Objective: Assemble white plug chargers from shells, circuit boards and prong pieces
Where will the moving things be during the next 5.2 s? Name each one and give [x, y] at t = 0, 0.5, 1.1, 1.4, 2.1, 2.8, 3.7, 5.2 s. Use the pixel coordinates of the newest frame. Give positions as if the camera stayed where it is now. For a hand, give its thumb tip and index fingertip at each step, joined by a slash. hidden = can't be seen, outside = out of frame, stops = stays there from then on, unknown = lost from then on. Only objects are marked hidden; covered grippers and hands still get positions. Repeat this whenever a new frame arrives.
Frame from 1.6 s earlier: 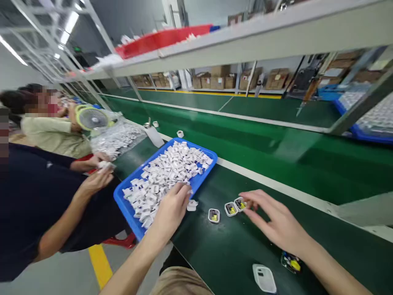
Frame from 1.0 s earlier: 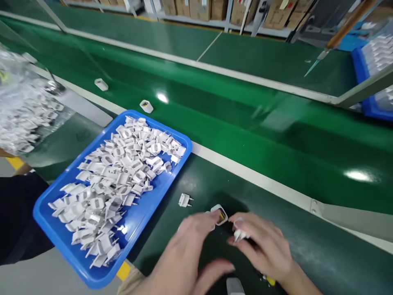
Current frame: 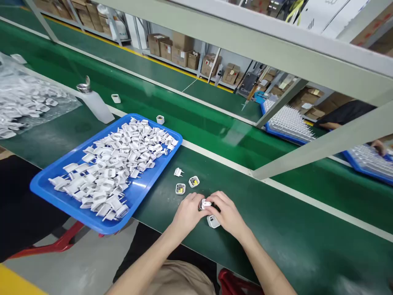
white charger shell with circuit board: [202, 206] [205, 207] [207, 208] [227, 191] [258, 201] stops
white charger shell with circuit board: [181, 189] [181, 189] [181, 189] [181, 189] [179, 196] [185, 198] [191, 201] [268, 212]
white charger shell with circuit board: [194, 182] [194, 182] [194, 182] [194, 182] [194, 182] [194, 182] [194, 182] [178, 195]
white prong piece: [206, 203] [207, 204] [206, 205] [229, 190] [258, 199] stops
white prong piece: [178, 172] [178, 172] [178, 172] [178, 172] [182, 170] [186, 196] [193, 200] [274, 212]
left hand: [208, 209]/[204, 204] [207, 206]/[204, 203] [207, 205]/[203, 203] [195, 199]/[193, 186] [177, 199]/[174, 190] [181, 197]/[174, 198] [182, 200]/[176, 189] [174, 199]/[170, 195]
right hand: [208, 203]/[206, 205] [206, 202]/[205, 205] [206, 202]/[204, 209] [228, 189]/[229, 197] [177, 172]/[178, 172] [175, 193]/[174, 195] [181, 195]/[183, 202] [163, 171]/[158, 174]

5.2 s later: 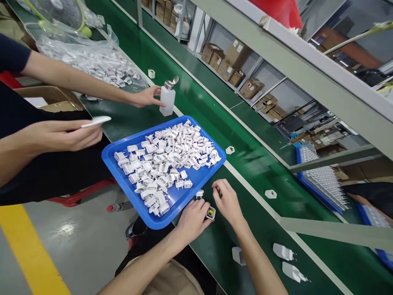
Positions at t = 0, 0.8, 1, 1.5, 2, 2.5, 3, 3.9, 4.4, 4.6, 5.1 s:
white charger shell with circuit board: [211, 213] [218, 218] [216, 218] [215, 218] [216, 218] [222, 211] [276, 247] stops
white charger shell with circuit board: [270, 194] [270, 194] [270, 194] [270, 194] [270, 194] [270, 194] [270, 194] hidden hidden [216, 216] [210, 217]
white charger shell with circuit board: [230, 150] [230, 150] [230, 150] [230, 150] [230, 150] [230, 150] [230, 150] [295, 195] [246, 209] [222, 217] [221, 211]
white prong piece: [217, 190] [230, 221] [224, 217] [220, 215] [219, 216] [226, 212] [284, 250] stops
left hand: [209, 217]/[209, 213] [218, 219]/[215, 214] [218, 220]/[214, 214] [218, 219]/[214, 214] [219, 219]/[214, 214] [219, 216]/[217, 205] [223, 213]/[218, 208] [220, 210]/[218, 211] [216, 217]/[218, 196] [214, 213]/[218, 202] [206, 219]/[208, 208]
right hand: [215, 188]/[209, 189] [232, 223]/[226, 221] [227, 218]/[223, 211] [222, 215]/[220, 216] [221, 214]/[220, 218] [229, 210]/[227, 215] [335, 248]/[337, 250] [275, 191]/[280, 190] [214, 211]/[208, 204] [219, 202]/[215, 198] [187, 187]/[188, 183]

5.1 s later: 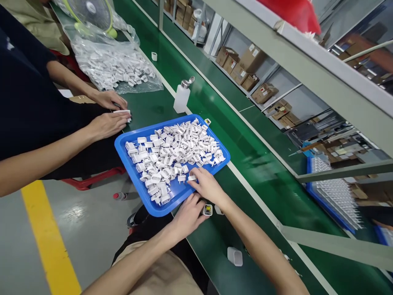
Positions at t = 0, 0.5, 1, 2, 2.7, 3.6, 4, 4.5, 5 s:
white charger shell with circuit board: [208, 211] [208, 222] [205, 226] [206, 225] [206, 225] [206, 225] [206, 225] [216, 217] [261, 226]
white charger shell with circuit board: [219, 210] [219, 210] [219, 210] [219, 210] [224, 209] [223, 208] [225, 205] [222, 203] [262, 218]
white prong piece: [192, 178] [218, 221] [208, 224] [210, 226] [210, 226] [210, 226] [210, 226] [219, 218] [266, 229]
white prong piece: hidden hidden hidden [186, 169] [236, 214] [227, 208] [227, 206] [225, 204] [277, 258]
left hand: [204, 214]/[207, 204] [206, 223]/[205, 219] [205, 225]/[208, 218] [181, 180]/[188, 183] [224, 208]/[236, 204] [222, 210]/[221, 207] [225, 209]/[222, 205] [211, 221]/[218, 211] [225, 211]/[228, 204]
right hand: [189, 181]/[190, 178] [216, 226]/[224, 219] [211, 223]/[207, 220] [238, 222]/[243, 209] [321, 269]/[292, 241] [229, 206]/[226, 208] [229, 206]/[225, 209] [210, 235]/[216, 203] [253, 227]/[255, 213]

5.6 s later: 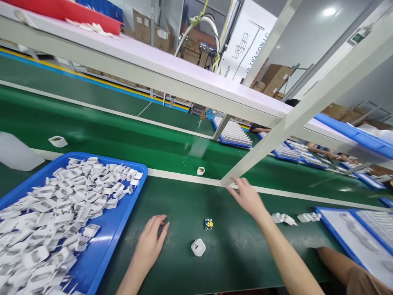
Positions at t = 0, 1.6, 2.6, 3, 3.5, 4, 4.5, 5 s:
white charger shell with circuit board: [201, 170] [175, 224] [172, 228] [171, 228] [218, 202] hidden hidden hidden
white charger shell with circuit board: [58, 141] [58, 141] [58, 141] [58, 141] [58, 141] [103, 168] [66, 268] [65, 281]
white prong piece: hidden [171, 226] [157, 228] [160, 228] [215, 203] hidden hidden hidden
left hand: [166, 223]/[166, 219] [174, 235]/[168, 226] [167, 228]/[164, 230] [169, 230]/[164, 231] [167, 230]/[164, 218] [159, 227]/[162, 219] [156, 225]/[154, 209] [159, 229]/[158, 219]
right hand: [227, 185]/[229, 178] [175, 227]/[168, 222] [160, 228]/[163, 228] [162, 230]/[165, 233] [214, 198]/[221, 204] [136, 161]/[137, 156] [155, 208]/[144, 208] [132, 202]/[135, 200]

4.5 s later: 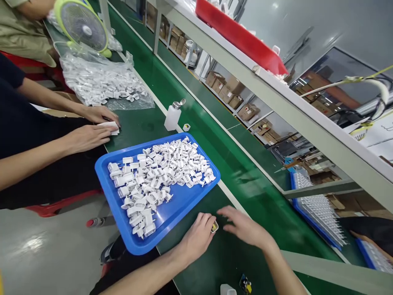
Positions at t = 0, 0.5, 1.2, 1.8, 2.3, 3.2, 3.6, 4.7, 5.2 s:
white charger shell with circuit board: [186, 127] [186, 127] [186, 127] [186, 127] [186, 127] [186, 127] [225, 180] [194, 235] [196, 235]
white prong piece: hidden [221, 196] [217, 231] [220, 239] [218, 237] hidden hidden hidden hidden
white prong piece: hidden hidden hidden hidden hidden hidden hidden [210, 224] [207, 235]
left hand: [210, 230]/[217, 217] [209, 235]/[215, 227] [210, 234]/[216, 228] [210, 234]/[215, 228] [210, 234]/[216, 227] [212, 228]/[217, 219] [210, 229]/[216, 214] [195, 237]/[200, 234] [198, 237]/[201, 232]
right hand: [222, 218]/[214, 209] [213, 198]/[213, 198] [216, 228]/[217, 237] [216, 226]/[217, 237] [216, 229]/[215, 236] [241, 192]/[240, 188] [224, 182]/[227, 184] [203, 224]/[209, 220] [203, 236]/[199, 229]

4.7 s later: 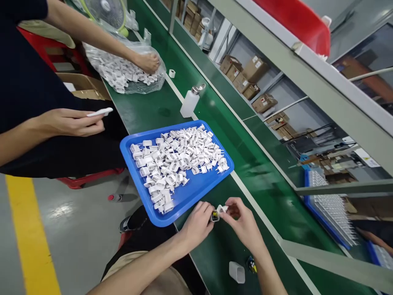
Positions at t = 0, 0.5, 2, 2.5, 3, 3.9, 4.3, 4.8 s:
white charger shell with circuit board: [215, 216] [214, 218] [213, 217] [234, 212] [255, 241] outside stops
white prong piece: [222, 210] [218, 220] [211, 219] [235, 212] [255, 238] outside stops
white prong piece: hidden hidden hidden hidden hidden [261, 236] [263, 250] [263, 250]
empty white charger shell: [237, 272] [237, 272] [237, 272] [237, 272] [237, 272] [237, 272] [241, 269] [232, 252]
small circuit board with yellow transformer: [252, 265] [252, 265] [252, 265] [252, 265] [252, 265] [252, 265] [253, 263] [248, 275]
left hand: [209, 219]/[214, 217] [212, 219]/[216, 215] [215, 216]/[220, 212] [215, 218]/[220, 204] [216, 215]/[223, 209] [222, 218]/[222, 215] [240, 274]/[250, 263] [234, 259]/[241, 249]
right hand: [221, 208]/[226, 205] [219, 219]/[215, 212] [223, 215]/[217, 217] [246, 216]/[241, 217] unknown

